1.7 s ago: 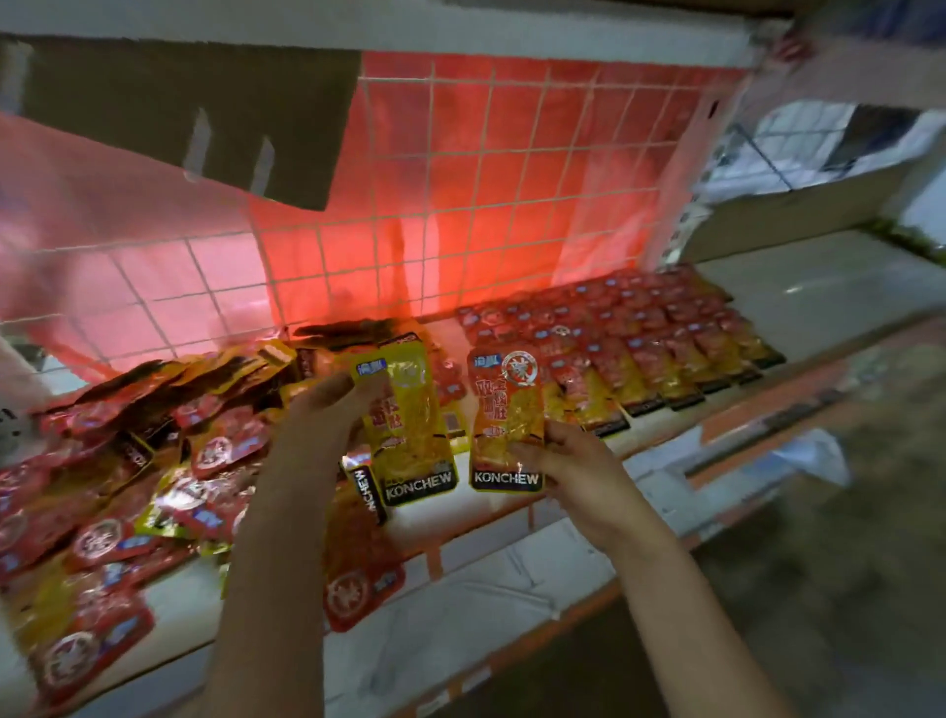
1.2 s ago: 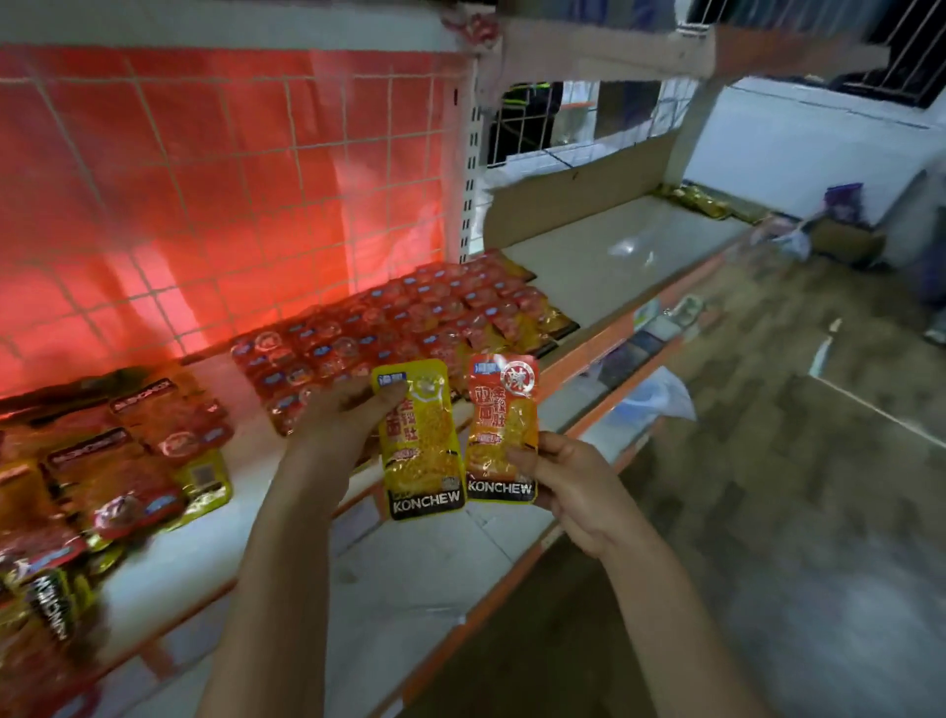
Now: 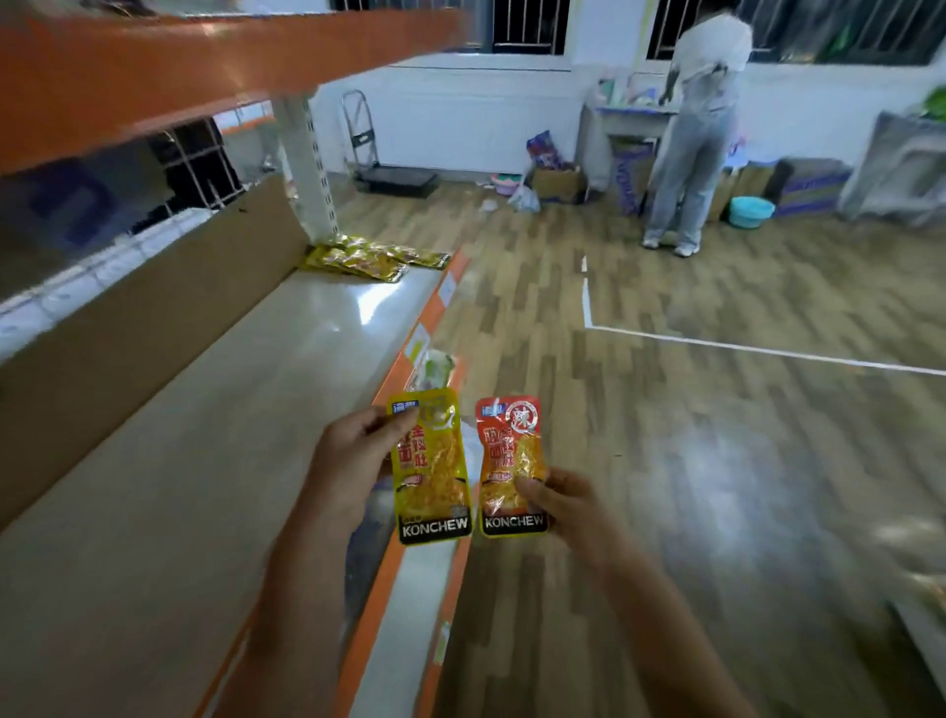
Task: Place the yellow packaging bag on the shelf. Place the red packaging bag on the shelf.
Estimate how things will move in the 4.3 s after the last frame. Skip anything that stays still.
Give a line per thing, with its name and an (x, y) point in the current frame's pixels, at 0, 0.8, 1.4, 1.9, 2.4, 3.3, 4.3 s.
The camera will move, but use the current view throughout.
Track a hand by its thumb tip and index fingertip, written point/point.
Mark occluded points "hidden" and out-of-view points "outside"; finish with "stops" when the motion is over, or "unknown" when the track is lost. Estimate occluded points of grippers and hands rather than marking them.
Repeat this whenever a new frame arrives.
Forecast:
yellow KONCHEW snack bag: (429, 465) (466, 276) (383, 272) (396, 274) (398, 278) hidden hidden
red KONCHEW snack bag: (510, 465) (518, 265) (421, 219) (384, 222) (358, 226) (233, 529) outside
left hand: (415, 413)/(420, 419) (449, 252)/(453, 252) (356, 261)/(354, 255) (369, 264)/(362, 258) (354, 261)/(347, 269) (301, 571)/(260, 621) outside
right hand: (505, 482)/(501, 488) (522, 278)/(517, 276) (427, 228)/(423, 230) (391, 223)/(385, 237) (364, 232)/(364, 235) (262, 518)/(253, 531) outside

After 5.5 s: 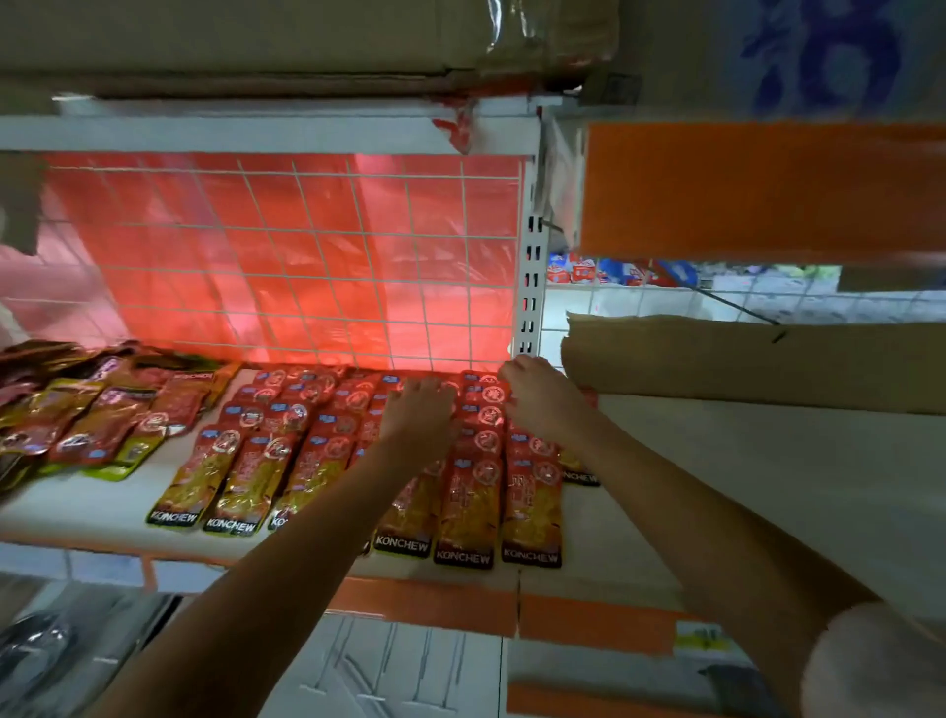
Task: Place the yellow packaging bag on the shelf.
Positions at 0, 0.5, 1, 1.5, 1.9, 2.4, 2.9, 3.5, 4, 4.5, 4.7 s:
yellow KONCHEW snack bag: hidden hidden (141, 470) (141, 470) (141, 470) (149, 463) (121, 423) (94, 396) (77, 402) (88, 407) (68, 416)
left hand: (462, 413)/(449, 384) (238, 450)/(213, 425) outside outside outside outside outside outside outside outside outside
right hand: (503, 396)/(502, 373) (275, 438)/(258, 402) (109, 453)/(144, 433) (82, 457)/(133, 422) (99, 462)/(141, 416) (103, 460)/(145, 431) (79, 411)/(70, 419) (57, 409)/(41, 389) (47, 419)/(27, 396) (45, 427)/(28, 400) outside

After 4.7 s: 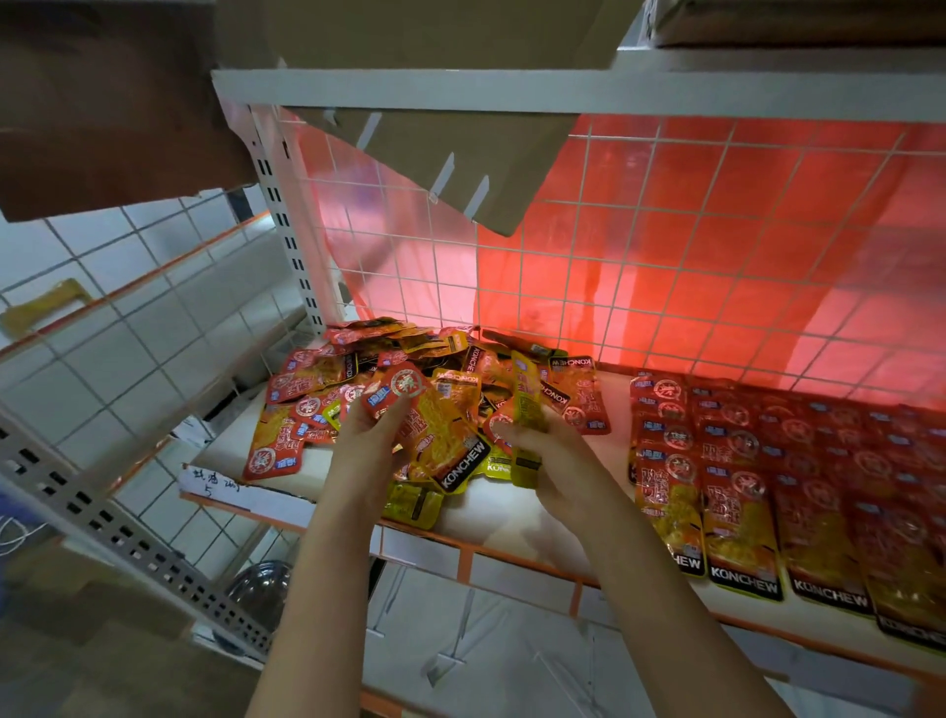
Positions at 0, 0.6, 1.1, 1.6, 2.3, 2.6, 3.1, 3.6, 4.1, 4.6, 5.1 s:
red KONCHEW snack bag: (426, 426) (477, 443) (832, 585) outside outside outside outside outside outside outside hidden
yellow KONCHEW snack bag: (525, 420) (570, 469) (938, 657) outside outside outside outside outside outside outside outside
left hand: (406, 393)/(404, 384) (470, 403)/(470, 399) (832, 501)/(836, 522) outside outside outside outside outside outside outside outside
right hand: (487, 427)/(491, 406) (565, 454)/(548, 447) (945, 706)/(917, 643) outside outside outside outside outside outside outside unknown

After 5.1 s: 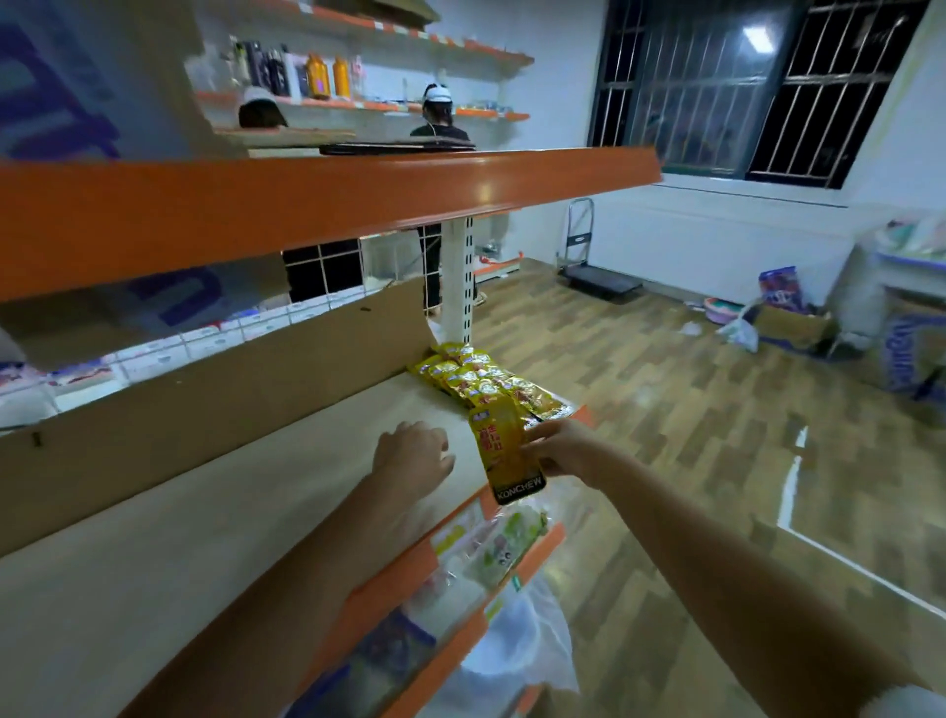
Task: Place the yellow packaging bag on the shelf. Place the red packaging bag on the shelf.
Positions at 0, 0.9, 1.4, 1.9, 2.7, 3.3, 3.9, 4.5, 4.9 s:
yellow KONCHEW snack bag: (506, 449) (415, 385) (412, 387) stops
left hand: (452, 447)/(443, 439) (377, 395)/(364, 396) (383, 403)/(367, 406) (387, 407)/(372, 408) (325, 460)/(284, 460) unknown
right hand: (521, 454)/(520, 445) (426, 371)/(425, 360) unknown

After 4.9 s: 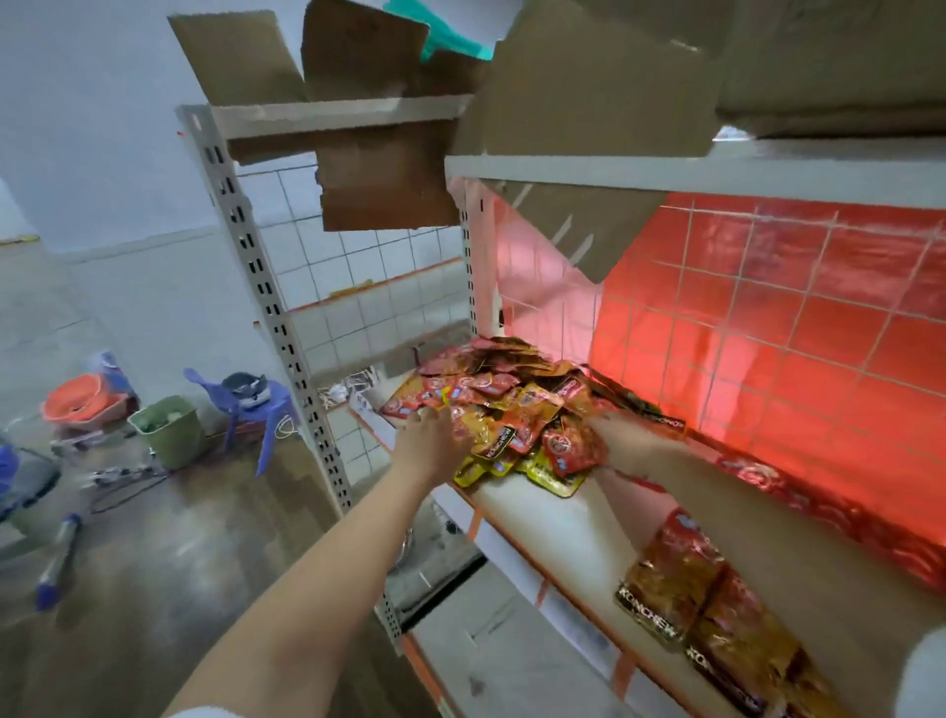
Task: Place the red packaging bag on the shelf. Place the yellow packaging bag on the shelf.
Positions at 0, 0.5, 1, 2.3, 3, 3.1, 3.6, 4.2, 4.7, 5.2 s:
red KONCHEW snack bag: (480, 432) (476, 434) (469, 420) outside outside outside outside outside stops
red KONCHEW snack bag: (575, 440) (569, 423) (596, 418) hidden hidden hidden hidden hidden outside outside
left hand: (470, 432)/(444, 413) (471, 422)/(440, 413) (465, 406)/(455, 390) outside outside outside outside outside outside outside
right hand: (596, 469)/(578, 429) (571, 460)/(587, 418) (591, 428)/(597, 418) unknown

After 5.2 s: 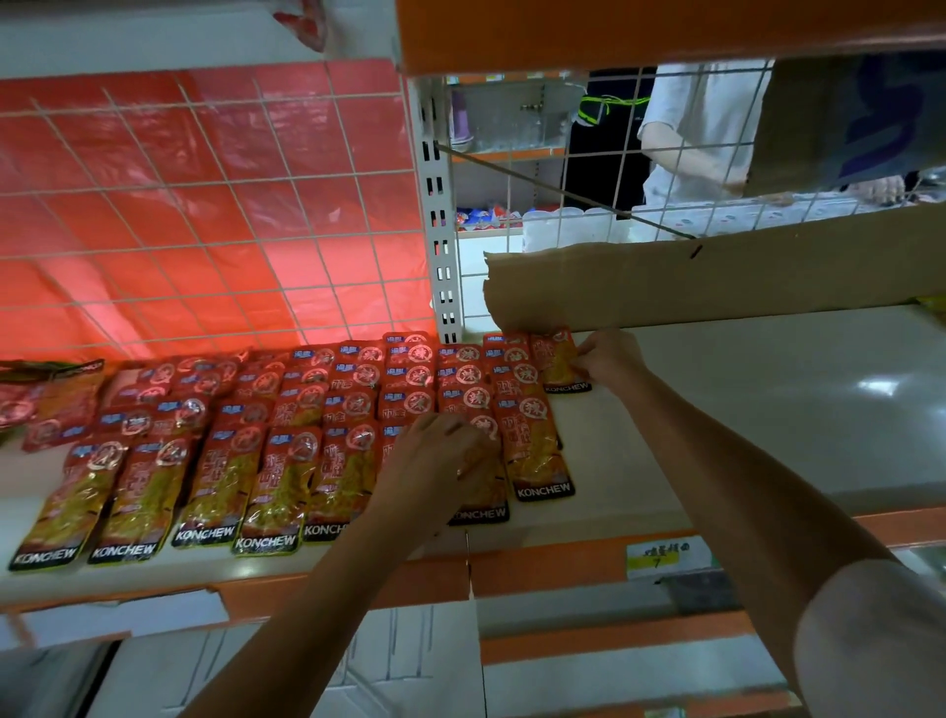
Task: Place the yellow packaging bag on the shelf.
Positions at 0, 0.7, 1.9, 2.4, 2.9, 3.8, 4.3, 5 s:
red KONCHEW snack bag: (559, 361) hidden hidden hidden (525, 369) stops
yellow KONCHEW snack bag: hidden outside outside outside (30, 462) outside (2, 456) (136, 495)
left hand: (486, 456)/(488, 433) (69, 460)/(47, 422) outside outside (18, 464)/(31, 459) outside outside outside
right hand: (572, 361)/(579, 374) (180, 397)/(174, 367) outside (20, 469)/(21, 440) (96, 489)/(112, 444) outside/(56, 438) (75, 454)/(72, 460) (204, 507)/(189, 490)

